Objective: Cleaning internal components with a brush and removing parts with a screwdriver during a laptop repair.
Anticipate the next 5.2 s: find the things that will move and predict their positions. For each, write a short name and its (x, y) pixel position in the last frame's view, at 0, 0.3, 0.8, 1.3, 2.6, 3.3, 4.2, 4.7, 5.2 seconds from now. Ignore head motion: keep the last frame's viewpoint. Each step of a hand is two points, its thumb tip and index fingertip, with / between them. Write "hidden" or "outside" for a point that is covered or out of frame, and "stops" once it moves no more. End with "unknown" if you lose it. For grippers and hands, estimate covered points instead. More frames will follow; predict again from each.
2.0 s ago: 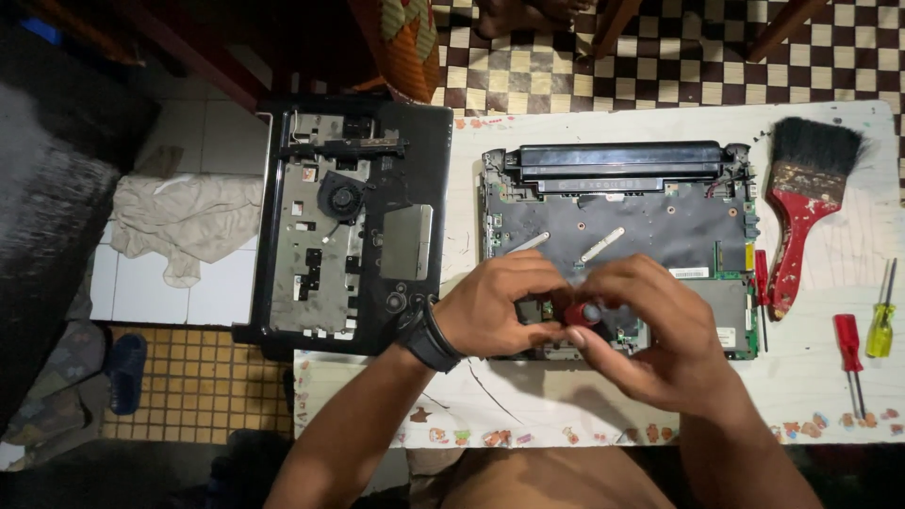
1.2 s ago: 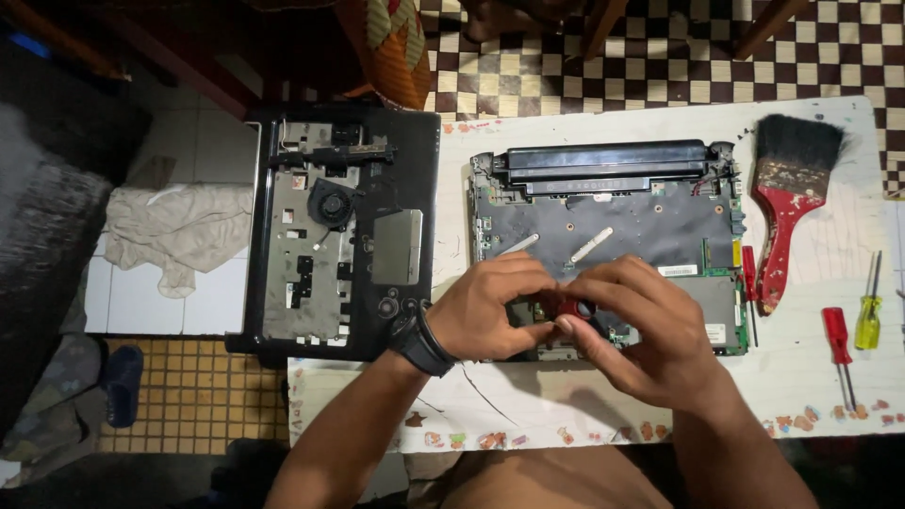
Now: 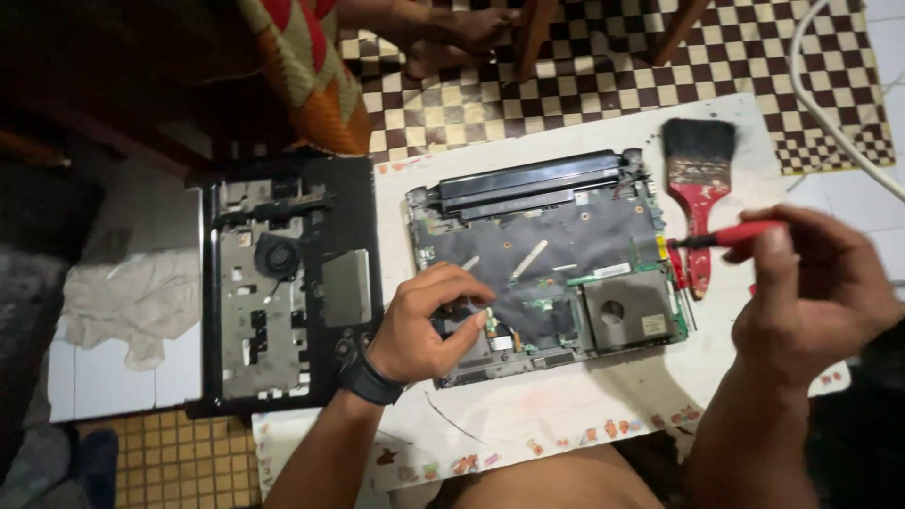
red and black handled screwdriver: (724, 238) (774, 165) (735, 156) (745, 156) (809, 168) (704, 232) hidden hidden (771, 284)
red-handled paintbrush: (697, 195) (697, 195) (697, 195) (697, 195) (697, 195) (698, 187) (776, 230) (757, 233) (766, 237)
left hand: (484, 313)/(492, 300) (485, 314)/(491, 301) (508, 298)/(514, 281) (648, 151)/(657, 151) (647, 111)/(636, 129) (556, 239)/(561, 223) (491, 307)/(492, 280) (476, 303)/(478, 280) (465, 294)/(465, 274)
right hand: (775, 221)/(780, 208) (816, 155)/(821, 149) (767, 155)/(774, 150) (776, 155)/(781, 150) (867, 160)/(869, 151) (688, 227)/(711, 241) (788, 273)/(808, 289) (758, 283)/(785, 294) (751, 283)/(754, 246)

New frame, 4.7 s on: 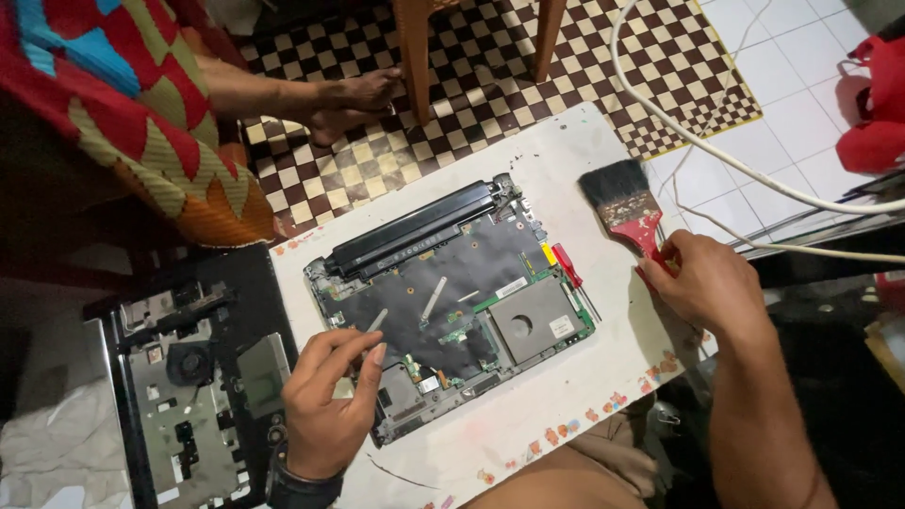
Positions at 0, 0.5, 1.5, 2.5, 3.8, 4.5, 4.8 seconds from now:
red and black handled screwdriver: hidden (638, 267) (594, 267) (747, 265) (510, 335) (508, 343) (503, 345)
small red screwdriver: (571, 274) (571, 274) (571, 265) (675, 276) stops
left hand: (380, 359)/(379, 336) (372, 352)/(369, 332) (395, 359)/(385, 334) (382, 351)/(371, 333) (410, 375)/(394, 355) (428, 388)/(416, 387) (428, 386)/(416, 390)
right hand: (643, 264)/(671, 267) (622, 270)/(617, 237) (577, 271)/(602, 287) (715, 262)/(724, 262) (503, 333)/(502, 325) (499, 335)/(499, 346) (494, 333)/(494, 353)

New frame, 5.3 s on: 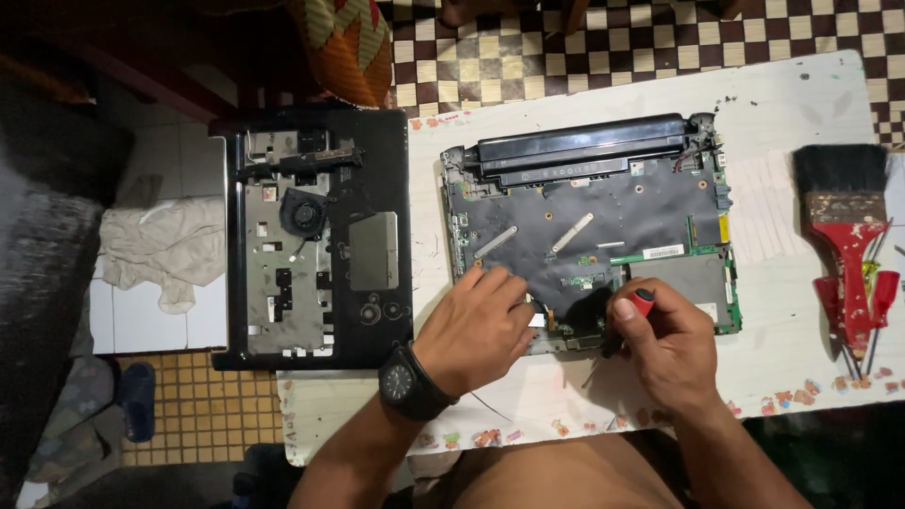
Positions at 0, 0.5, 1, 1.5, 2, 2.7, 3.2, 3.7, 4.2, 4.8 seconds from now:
red and black handled screwdriver: (631, 311) (623, 321) (620, 327) (620, 341) (611, 326) (608, 280) (602, 287) (598, 301) (574, 254) (648, 286)
right hand: (622, 300)/(614, 317) (629, 315)/(626, 306) (629, 325)/(625, 315) (625, 349)/(628, 329) (612, 330)/(615, 314) (617, 268)/(609, 268) (601, 277)/(595, 273) (592, 300)/(594, 289) (567, 242)/(576, 257) (650, 274)/(647, 274)

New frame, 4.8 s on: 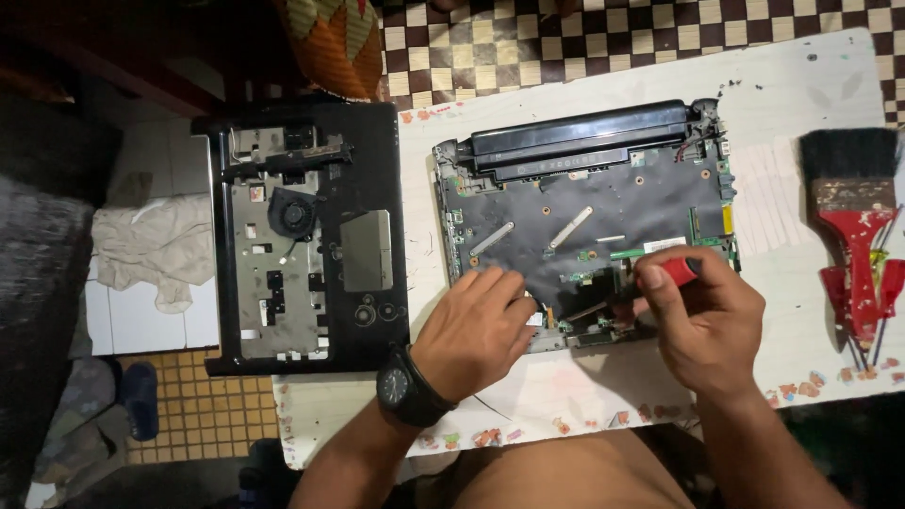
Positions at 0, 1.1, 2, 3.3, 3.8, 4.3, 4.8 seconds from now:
red and black handled screwdriver: (648, 283) (618, 338) (581, 388) (616, 356) (603, 369) (599, 374) (636, 354)
left hand: (531, 323)/(518, 317) (536, 316)/(517, 326) (528, 318)/(516, 324) (528, 316)/(511, 322) (528, 310)/(508, 331) (532, 319)/(512, 336) (522, 331)/(508, 326)
right hand: (649, 270)/(646, 270) (620, 339)/(623, 327) (581, 420)/(594, 388) (617, 364)/(621, 342) (607, 381)/(613, 363) (605, 387)/(609, 367) (652, 362)/(647, 342)

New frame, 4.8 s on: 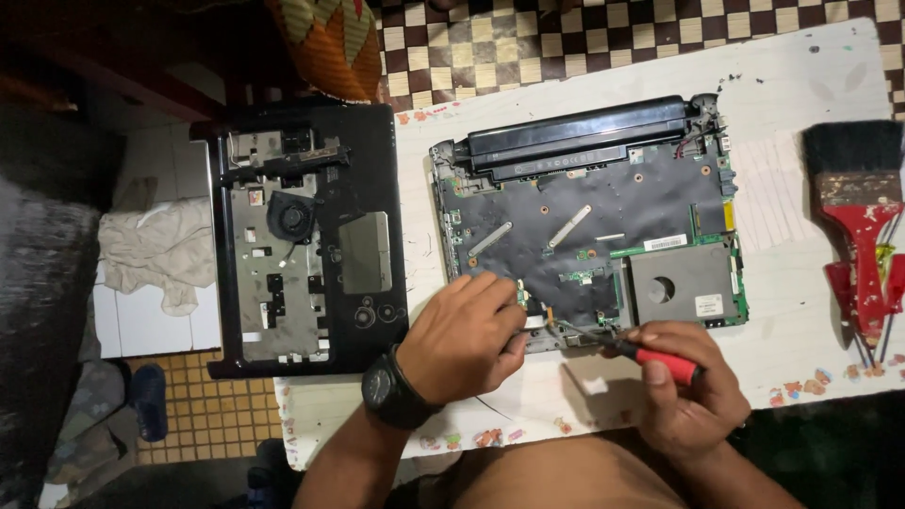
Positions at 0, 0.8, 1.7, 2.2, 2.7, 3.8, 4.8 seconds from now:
red and black handled screwdriver: (636, 352) (567, 312) (559, 309) (555, 308) stops
left hand: (521, 330)/(507, 326) (511, 300)/(515, 289) (508, 297)/(515, 286) stops
right hand: (652, 361)/(647, 341) (550, 323)/(542, 296) (551, 321)/(531, 292) (549, 320)/(530, 292) (547, 317)/(531, 292) stops

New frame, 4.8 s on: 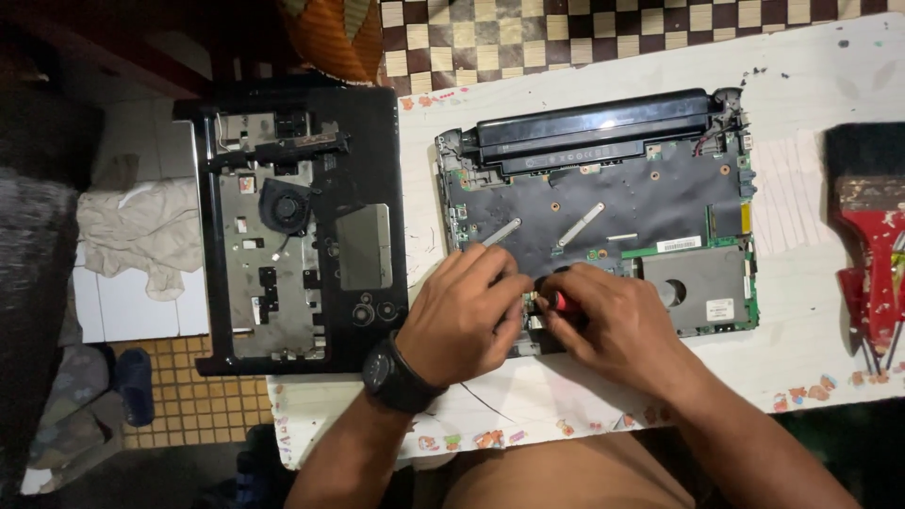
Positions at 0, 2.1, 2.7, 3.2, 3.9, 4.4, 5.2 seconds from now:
red and black handled screwdriver: (559, 301) hidden (784, 298) (784, 250) (777, 275) stops
red-handled paintbrush: (871, 215) (871, 215) (871, 215) (871, 215) (871, 215) (880, 207) (611, 316)
small circuit card with white label: (534, 321) (544, 301) (501, 275) (502, 272) (513, 278) (512, 269) (499, 264)
left hand: (517, 300)/(529, 287) (540, 306)/(544, 301) (497, 267)/(496, 263) (511, 277)/(512, 252) (514, 280)/(516, 258) (517, 281)/(515, 254) (507, 275)/(522, 249)

